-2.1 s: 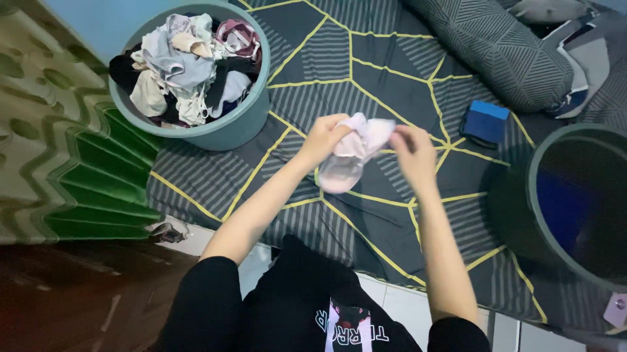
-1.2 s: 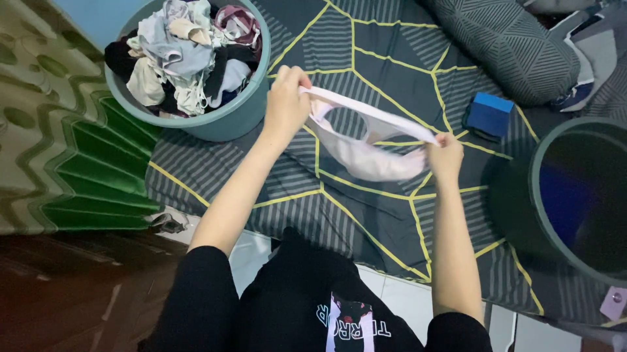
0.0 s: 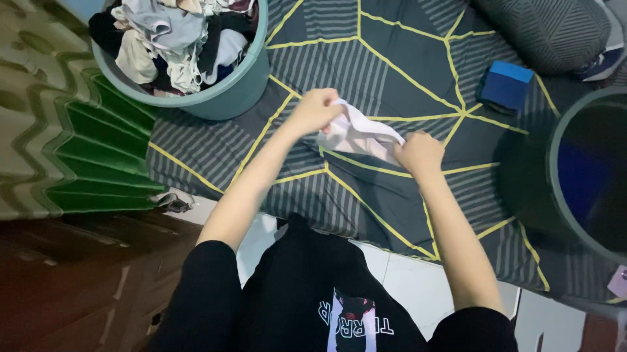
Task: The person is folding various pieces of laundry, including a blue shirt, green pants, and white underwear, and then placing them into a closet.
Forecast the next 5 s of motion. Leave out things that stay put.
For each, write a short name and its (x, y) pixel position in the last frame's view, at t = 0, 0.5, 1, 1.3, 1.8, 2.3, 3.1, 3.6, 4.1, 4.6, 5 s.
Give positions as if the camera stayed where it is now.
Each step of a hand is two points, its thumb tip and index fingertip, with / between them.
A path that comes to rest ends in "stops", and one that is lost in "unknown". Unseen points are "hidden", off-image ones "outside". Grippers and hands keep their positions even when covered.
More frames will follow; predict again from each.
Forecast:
white underwear with lilac trim: (361, 136) (360, 147) (363, 137) (362, 156) (363, 173) (360, 175) (364, 174) (361, 172) stops
left hand: (342, 106)/(334, 112) (285, 119)/(270, 115) (308, 111)/(303, 109) (313, 168)/(309, 161) (333, 169)/(332, 167) (347, 160)/(354, 166) (366, 150)/(361, 146) (335, 173)/(339, 174) (311, 180)/(317, 178) (321, 179)/(319, 172) (322, 191)/(321, 183)
right hand: (400, 143)/(409, 141) (424, 165)/(433, 165) (420, 144)/(420, 142) (399, 189)/(401, 184) (378, 181)/(383, 173) (370, 161)/(371, 157) (375, 152)/(371, 153) (373, 178)/(371, 180) (384, 198)/(384, 199) (387, 195)/(387, 190) (375, 211)/(379, 214)

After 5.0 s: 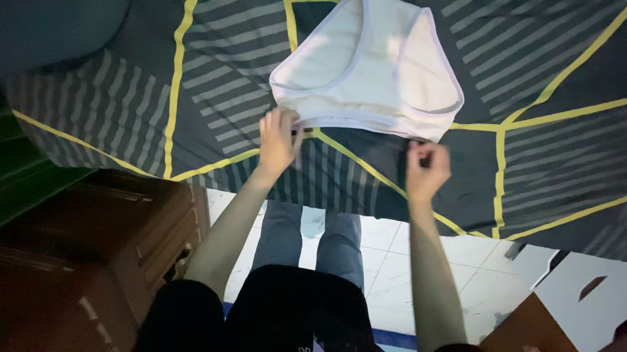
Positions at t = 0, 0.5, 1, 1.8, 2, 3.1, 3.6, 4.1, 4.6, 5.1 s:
white underwear with lilac trim: (372, 73) (376, 78) stops
left hand: (303, 128)/(297, 115) (295, 129)/(298, 117) (297, 132)/(298, 118) (296, 134)/(293, 122) (296, 133)/(293, 122) (291, 136)/(295, 120) (288, 134)/(291, 123) (289, 135)/(291, 122) (285, 127)/(278, 125) (288, 131)/(297, 118)
right hand: (414, 145)/(422, 150) (415, 142)/(420, 129) (425, 146)/(433, 132) (435, 172)/(437, 167) (429, 165)/(444, 162) (431, 158)/(429, 146) (425, 159)/(434, 147) (434, 150)/(441, 148) (434, 153)/(435, 147) (431, 150)/(437, 141)

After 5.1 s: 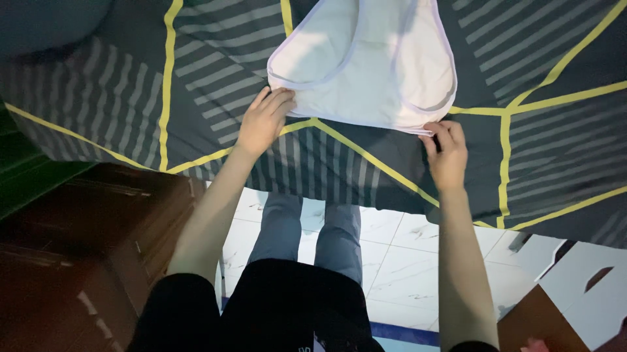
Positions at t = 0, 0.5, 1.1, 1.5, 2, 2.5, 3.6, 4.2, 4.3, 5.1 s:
white underwear with lilac trim: (368, 66) (359, 101) (385, 63) (384, 57) (380, 63) (393, 66) (391, 58) (365, 124) (360, 97) (361, 91)
left hand: (283, 116)/(293, 103) (273, 149)/(279, 142) (281, 13)/(285, 9) (295, 10)/outside (354, 88)/(357, 43) (314, 105)/(316, 51) (306, 80)/(333, 55) (279, 97)/(279, 95) (281, 76)/(280, 72) (283, 115)/(280, 112)
right hand: (423, 136)/(428, 127) (425, 174)/(430, 166) (507, 40)/(502, 37) (484, 29)/(527, 13) (371, 88)/(396, 50) (432, 109)/(477, 63) (456, 102)/(457, 74) (473, 121)/(473, 108) (463, 98)/(465, 88) (404, 125)/(424, 120)

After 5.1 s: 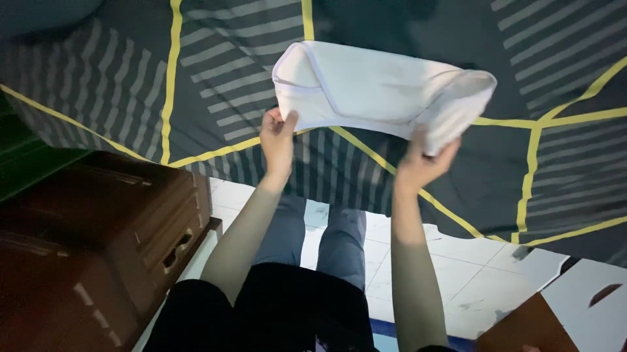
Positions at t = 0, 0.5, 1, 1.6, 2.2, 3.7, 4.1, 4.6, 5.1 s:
white underwear with lilac trim: (377, 90) (350, 91) (348, 94) (343, 89) (374, 86) (366, 92) (371, 89) (343, 147) hidden
left hand: (293, 113)/(289, 110) (296, 116)/(293, 117) (300, 117)/(297, 119) (305, 123)/(298, 119) (374, 134)/(370, 125) (352, 132)/(372, 94) (359, 119)/(370, 99) (241, 49)/(358, 61) unknown
right hand: (423, 128)/(444, 123) (372, 124)/(370, 127) (366, 127)/(365, 127) (346, 127)/(349, 97) (362, 141)/(364, 115) (380, 137)/(376, 112) (385, 131)/(380, 115) (375, 61)/(357, 63) unknown

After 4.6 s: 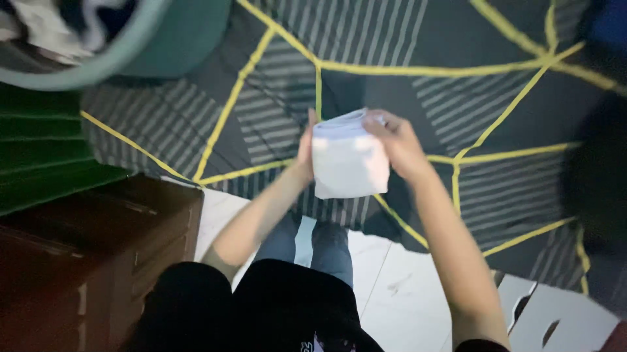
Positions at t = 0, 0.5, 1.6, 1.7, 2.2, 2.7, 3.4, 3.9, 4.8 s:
white underwear with lilac trim: (350, 156) (198, 197) outside outside outside outside outside outside outside
left hand: (310, 112)/(357, 124) (90, 201)/(157, 143) outside outside outside outside outside outside outside
right hand: (367, 124)/(360, 124) (287, 49)/(243, 57) outside outside outside outside outside outside outside

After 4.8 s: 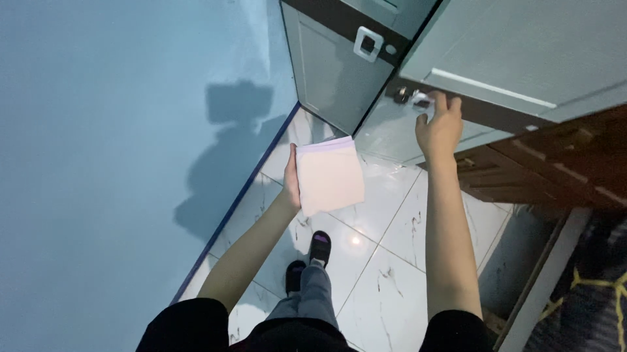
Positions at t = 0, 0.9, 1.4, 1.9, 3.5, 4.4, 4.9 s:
white underwear with lilac trim: (330, 176) (426, 189) (441, 171) (443, 149) outside outside outside
grey-green wardrobe door: (480, 103) outside (616, 29) outside (452, 37) stops
left hand: (293, 146)/(330, 147) (387, 142)/(433, 151) (390, 134)/(435, 133) (388, 110)/(435, 110) outside outside outside
right hand: (425, 119)/(436, 95) (576, 118)/outside outside outside outside outside outside

